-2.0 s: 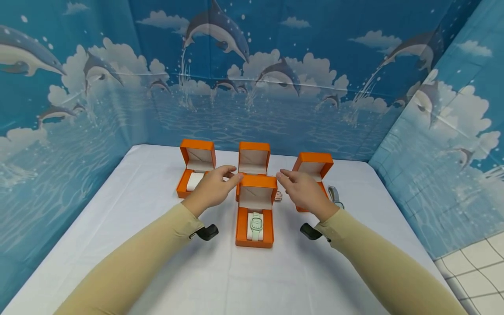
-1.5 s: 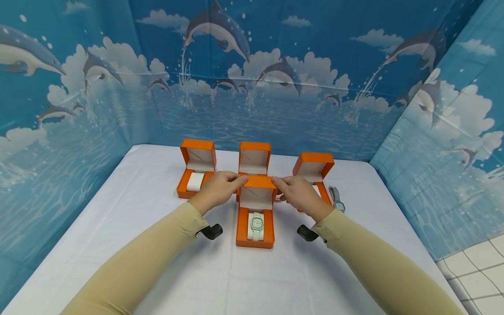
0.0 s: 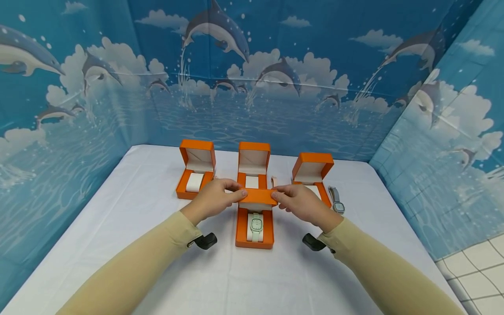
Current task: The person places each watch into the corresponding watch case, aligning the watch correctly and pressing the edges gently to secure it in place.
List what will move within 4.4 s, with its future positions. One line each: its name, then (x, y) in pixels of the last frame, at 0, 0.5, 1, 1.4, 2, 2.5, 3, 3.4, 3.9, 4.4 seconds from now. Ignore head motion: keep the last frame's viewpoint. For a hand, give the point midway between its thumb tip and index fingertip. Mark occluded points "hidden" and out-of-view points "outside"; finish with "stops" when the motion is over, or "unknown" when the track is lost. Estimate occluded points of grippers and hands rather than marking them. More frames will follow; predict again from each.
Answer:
left hand: (254, 192) (253, 199) (253, 204) (252, 212) (252, 224) (251, 228) (251, 228) (251, 228) (226, 198) (196, 173)
right hand: (279, 193) (279, 199) (278, 205) (278, 213) (277, 225) (277, 230) (276, 230) (276, 231) (278, 211) (250, 171)

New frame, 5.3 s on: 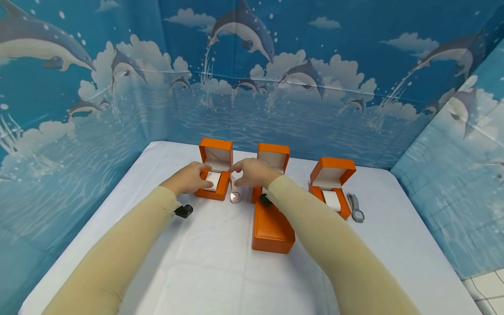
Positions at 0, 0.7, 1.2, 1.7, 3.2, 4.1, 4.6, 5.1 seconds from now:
white watch cushion: (213, 180) (213, 180) (213, 180) (213, 180) (213, 180) (212, 178) (214, 175) (225, 177)
pink wristwatch: (235, 196) (235, 196) (235, 195) (236, 196) (237, 195) (237, 195) (240, 192) (243, 183)
left hand: (220, 176) (220, 179) (221, 179) (220, 180) (222, 183) (220, 177) (222, 175) (232, 177)
right hand: (239, 178) (241, 191) (243, 194) (242, 193) (241, 191) (246, 190) (247, 187) (251, 181)

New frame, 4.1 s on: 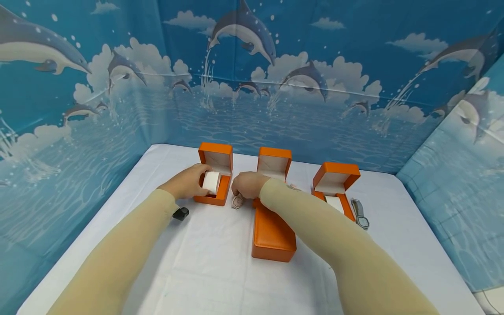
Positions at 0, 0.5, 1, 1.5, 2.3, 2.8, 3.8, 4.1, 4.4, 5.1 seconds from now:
white watch cushion: (211, 182) (213, 179) (224, 181) (240, 187) (257, 198) (264, 201) (267, 205) (267, 205) (268, 204) (272, 205)
pink wristwatch: (237, 200) (239, 197) (242, 189) (253, 194) (272, 203) (275, 210) (279, 213) (281, 214) (282, 211) (284, 207)
left hand: (220, 181) (221, 179) (232, 181) (247, 187) (265, 196) (272, 199) (275, 203) (275, 203) (276, 202) (280, 203)
right hand: (247, 195) (247, 191) (251, 186) (261, 190) (283, 197) (287, 204) (291, 205) (294, 206) (292, 204) (294, 198)

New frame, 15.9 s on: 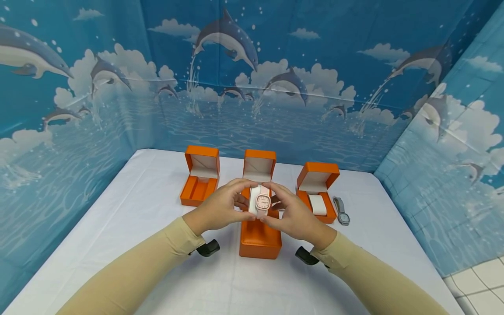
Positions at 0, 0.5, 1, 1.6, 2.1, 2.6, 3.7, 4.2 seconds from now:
white watch cushion: (259, 201) (260, 202) (260, 202) (260, 203) (260, 201) (259, 202) (248, 197) (239, 196)
pink wristwatch: (262, 202) (261, 203) (263, 203) (263, 204) (261, 201) (260, 202) (248, 196) (240, 196)
left hand: (266, 200) (266, 201) (267, 201) (267, 203) (266, 200) (265, 200) (254, 195) (245, 195)
right hand: (268, 200) (266, 201) (266, 202) (266, 202) (266, 200) (266, 200) (259, 198) (251, 197)

